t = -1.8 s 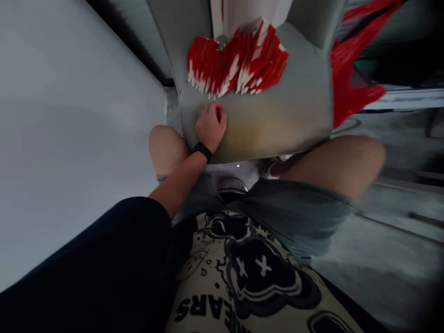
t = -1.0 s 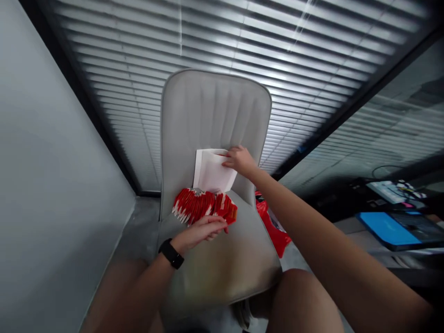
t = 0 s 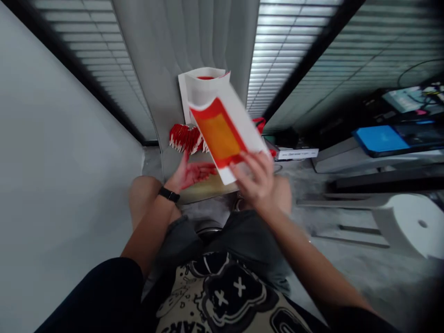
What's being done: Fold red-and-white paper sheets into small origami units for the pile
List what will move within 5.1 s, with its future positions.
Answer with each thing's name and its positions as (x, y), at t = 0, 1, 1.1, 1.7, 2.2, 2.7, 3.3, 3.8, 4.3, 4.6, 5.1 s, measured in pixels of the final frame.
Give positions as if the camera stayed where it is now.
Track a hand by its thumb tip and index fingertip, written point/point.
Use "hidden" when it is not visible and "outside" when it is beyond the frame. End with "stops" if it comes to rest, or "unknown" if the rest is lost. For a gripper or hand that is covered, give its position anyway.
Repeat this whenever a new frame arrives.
white paper sheet with red and gold square: (225, 132) (203, 183) (205, 181) (211, 190) (210, 179) (213, 181) (213, 194) (207, 187) (210, 188) (210, 188) (213, 174)
left hand: (189, 150)/(210, 168) (199, 182)/(197, 177) (199, 180)/(198, 177) (198, 191)/(198, 191) (190, 176)/(189, 172) (189, 186)/(194, 182) (195, 196)/(191, 189) (197, 187)/(193, 185) (192, 187)/(192, 185) (190, 188)/(186, 181) (189, 193)/(198, 178)
right hand: (233, 171)/(226, 166) (222, 194)/(223, 184) (224, 191)/(230, 180) (233, 190)/(231, 189) (239, 173)/(235, 170) (235, 178)/(234, 175) (231, 191)/(231, 187) (233, 187)/(231, 177) (231, 195)/(228, 188) (228, 196)/(227, 182) (230, 190)/(224, 182)

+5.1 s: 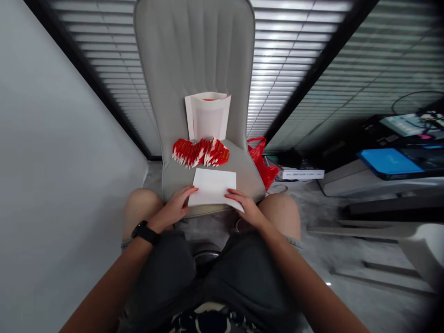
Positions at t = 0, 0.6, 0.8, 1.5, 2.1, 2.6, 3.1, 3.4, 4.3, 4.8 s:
white paper sheet with red and gold square: (214, 188) (213, 185) (214, 185) (213, 193) (215, 204) (217, 180) (214, 192) (217, 184) stops
left hand: (186, 205)/(198, 189) (195, 194)/(197, 195) (195, 192)/(195, 194) (189, 194)/(194, 192) (199, 198)/(195, 189) (193, 176)/(193, 173) (195, 197)/(202, 194) (200, 191)/(200, 192) (198, 193)/(201, 180) (198, 190)/(200, 180)
right hand: (230, 204)/(224, 195) (229, 197)/(226, 195) (231, 194)/(230, 196) (236, 200)/(230, 198) (234, 200)/(237, 194) (243, 178)/(241, 175) (239, 200)/(232, 197) (235, 192)/(234, 196) (236, 191)/(233, 182) (236, 189)/(233, 182)

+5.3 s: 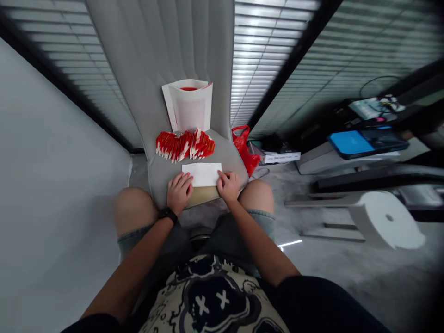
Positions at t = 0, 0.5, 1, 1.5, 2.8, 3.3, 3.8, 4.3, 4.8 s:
right hand: (220, 179)/(219, 172) (220, 179)/(219, 173) (219, 179)/(219, 173) (220, 179)/(219, 172) (221, 180)/(221, 173) (221, 180)/(220, 173) (220, 179)/(220, 170) (198, 189)/(200, 177) (198, 192)/(200, 177)

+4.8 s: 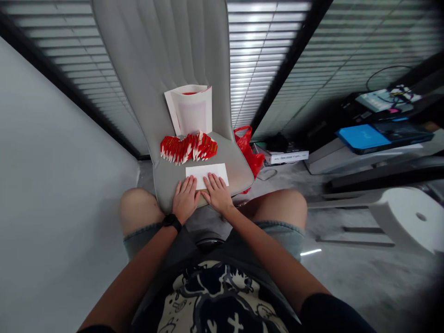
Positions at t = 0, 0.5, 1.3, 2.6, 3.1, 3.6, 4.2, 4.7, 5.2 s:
white paper sheet with red and gold square: (207, 176) (205, 177) (205, 178) (205, 178) (207, 182) (202, 183) stops
left hand: (198, 193)/(197, 179) (197, 193)/(197, 179) (217, 203)/(218, 188) (196, 203)/(195, 188) (211, 203)/(215, 193) (196, 192)/(197, 190) (196, 194)/(187, 180) (194, 198)/(196, 194) (192, 190)/(189, 192)
right hand: (201, 193)/(203, 177) (211, 196)/(213, 180) (215, 198)/(217, 183) (219, 201)/(223, 187) (236, 205)/(228, 201) (220, 189)/(219, 183) (211, 187)/(214, 188) (215, 197)/(215, 196) (212, 189)/(213, 192)

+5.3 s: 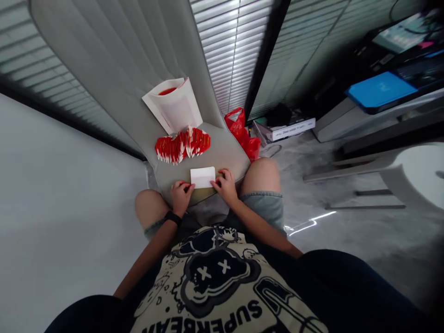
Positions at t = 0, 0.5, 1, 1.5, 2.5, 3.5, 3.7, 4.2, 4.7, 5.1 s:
left hand: (193, 185)/(191, 188) (194, 187)/(195, 176) (197, 187)/(200, 175) (198, 187)/(198, 175) (198, 187)/(194, 174) (199, 187)/(196, 174) (199, 187)/(195, 174) (199, 184)/(196, 171) (200, 185)/(197, 171) (198, 183)/(191, 170)
right hand: (212, 181)/(214, 183) (212, 180)/(213, 170) (213, 181)/(212, 171) (214, 181)/(214, 171) (208, 190)/(211, 175) (194, 182)/(195, 172) (198, 181)/(199, 169) (204, 182)/(206, 168) (203, 182)/(205, 167) (203, 177)/(205, 168)

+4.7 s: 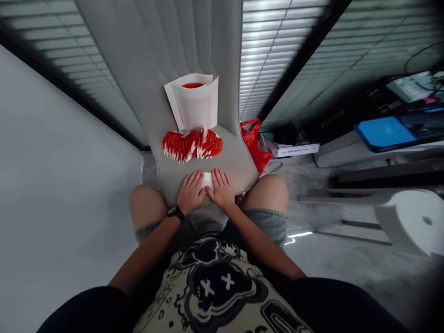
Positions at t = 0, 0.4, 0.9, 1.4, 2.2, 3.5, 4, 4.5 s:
white paper sheet with red and gold square: (207, 180) (205, 182) (207, 180) (209, 179) (214, 189) (208, 185) (206, 185) (203, 183)
left hand: (205, 189)/(205, 174) (204, 187)/(199, 172) (201, 184)/(191, 168) (209, 190)/(193, 171) (204, 197)/(203, 187) (190, 193)/(185, 181) (203, 202)/(206, 192) (204, 199)/(208, 195)
right hand: (208, 186)/(213, 172) (209, 181)/(212, 172) (211, 173)/(208, 172) (217, 183)/(212, 182) (219, 192)/(216, 191) (226, 202)/(224, 187) (221, 199)/(218, 189) (221, 193)/(218, 191)

